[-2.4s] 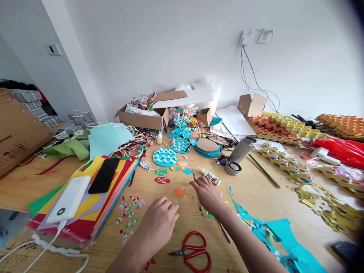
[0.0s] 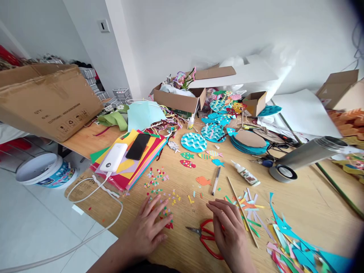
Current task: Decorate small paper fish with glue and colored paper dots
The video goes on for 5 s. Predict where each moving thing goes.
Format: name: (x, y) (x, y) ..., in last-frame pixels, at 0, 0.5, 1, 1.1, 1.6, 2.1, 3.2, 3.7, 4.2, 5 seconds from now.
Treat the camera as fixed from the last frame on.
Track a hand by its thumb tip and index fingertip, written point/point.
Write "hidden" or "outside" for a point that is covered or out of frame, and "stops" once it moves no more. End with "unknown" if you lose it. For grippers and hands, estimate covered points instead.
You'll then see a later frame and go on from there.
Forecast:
left hand: (165, 235)/(173, 218) (168, 217)/(174, 201) (173, 199)/(179, 186) (175, 188)/(181, 177) (164, 170)/(172, 162) (163, 168)/(168, 162) (156, 163)/(160, 157) (157, 164)/(162, 157) (158, 165)/(163, 158) (164, 169)/(170, 162)
right hand: (215, 215)/(205, 208) (218, 215)/(209, 209) (227, 210)/(220, 202) (223, 204)/(214, 195) (206, 192)/(197, 184) (194, 193)/(185, 184) (183, 203)/(169, 196) (211, 239)/(203, 225) (233, 258)/(230, 247) (237, 263)/(238, 252)

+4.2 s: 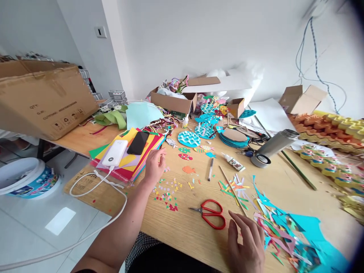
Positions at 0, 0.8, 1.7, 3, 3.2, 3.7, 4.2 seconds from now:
white glue bottle with printed label: (234, 163) (234, 163) (234, 163) (208, 146) (207, 149) (201, 156) (199, 157)
left hand: (162, 155)/(167, 149) (168, 158)/(174, 151) (174, 163)/(182, 157) (189, 181)/(192, 172) (186, 178)/(189, 171) (190, 182)/(192, 173) (190, 181)/(191, 173)
right hand: (231, 222)/(228, 213) (234, 225)/(234, 217) (239, 204)/(237, 199) (208, 146)/(209, 146) (207, 145)/(206, 147) (197, 154)/(200, 157) (194, 156)/(198, 159)

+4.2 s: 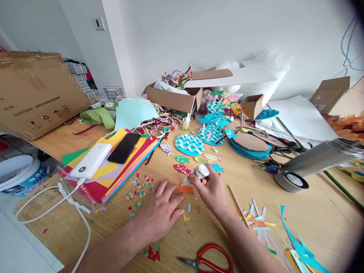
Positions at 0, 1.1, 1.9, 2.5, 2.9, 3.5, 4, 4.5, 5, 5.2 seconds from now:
right hand: (190, 173)/(196, 176) (189, 177)/(195, 179) (187, 179)/(192, 181) (189, 176)/(194, 178) (188, 175)/(194, 177) (188, 175)/(193, 177) (188, 175)/(193, 177) stops

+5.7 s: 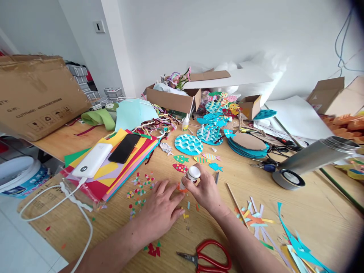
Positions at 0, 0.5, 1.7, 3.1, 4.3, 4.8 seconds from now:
gray pen: (217, 177) (217, 177) (217, 177) (217, 177) (217, 177) (213, 192)
white glue bottle with printed label: (192, 175) (194, 175) (192, 176) (196, 172) (246, 177) (246, 181)
right hand: (186, 178)/(190, 178) (187, 177)/(193, 179) (186, 178)/(191, 179) (188, 173)/(194, 175) (241, 177)/(251, 179) (215, 187)/(214, 190)

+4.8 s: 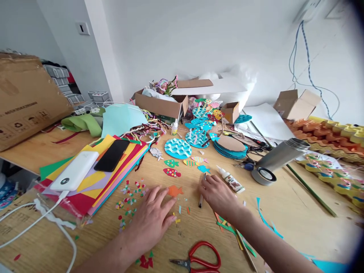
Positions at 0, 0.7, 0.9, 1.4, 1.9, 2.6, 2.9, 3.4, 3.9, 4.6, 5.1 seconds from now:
gray pen: (202, 194) (206, 199) (195, 200) (186, 200) (186, 199) (185, 199) stops
right hand: (204, 188)/(203, 192) (199, 194)/(202, 197) (192, 195)/(193, 197) (184, 199)/(186, 205) (184, 198)/(186, 206) (184, 198)/(185, 206) stops

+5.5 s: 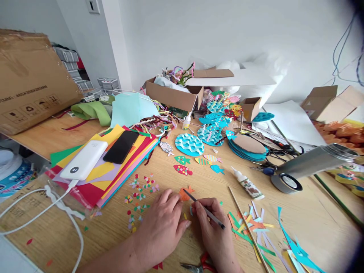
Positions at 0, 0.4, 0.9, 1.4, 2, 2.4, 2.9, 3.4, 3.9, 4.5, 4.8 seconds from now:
gray pen: (204, 209) (204, 209) (203, 209) (203, 209) (203, 209) (203, 209) (220, 207) stops
right hand: (196, 202)/(197, 209) (195, 203)/(196, 209) (195, 203)/(195, 209) (195, 203)/(195, 210) (195, 202)/(195, 210) (196, 204)/(195, 211) (207, 199)/(210, 204) (208, 198)/(212, 208) stops

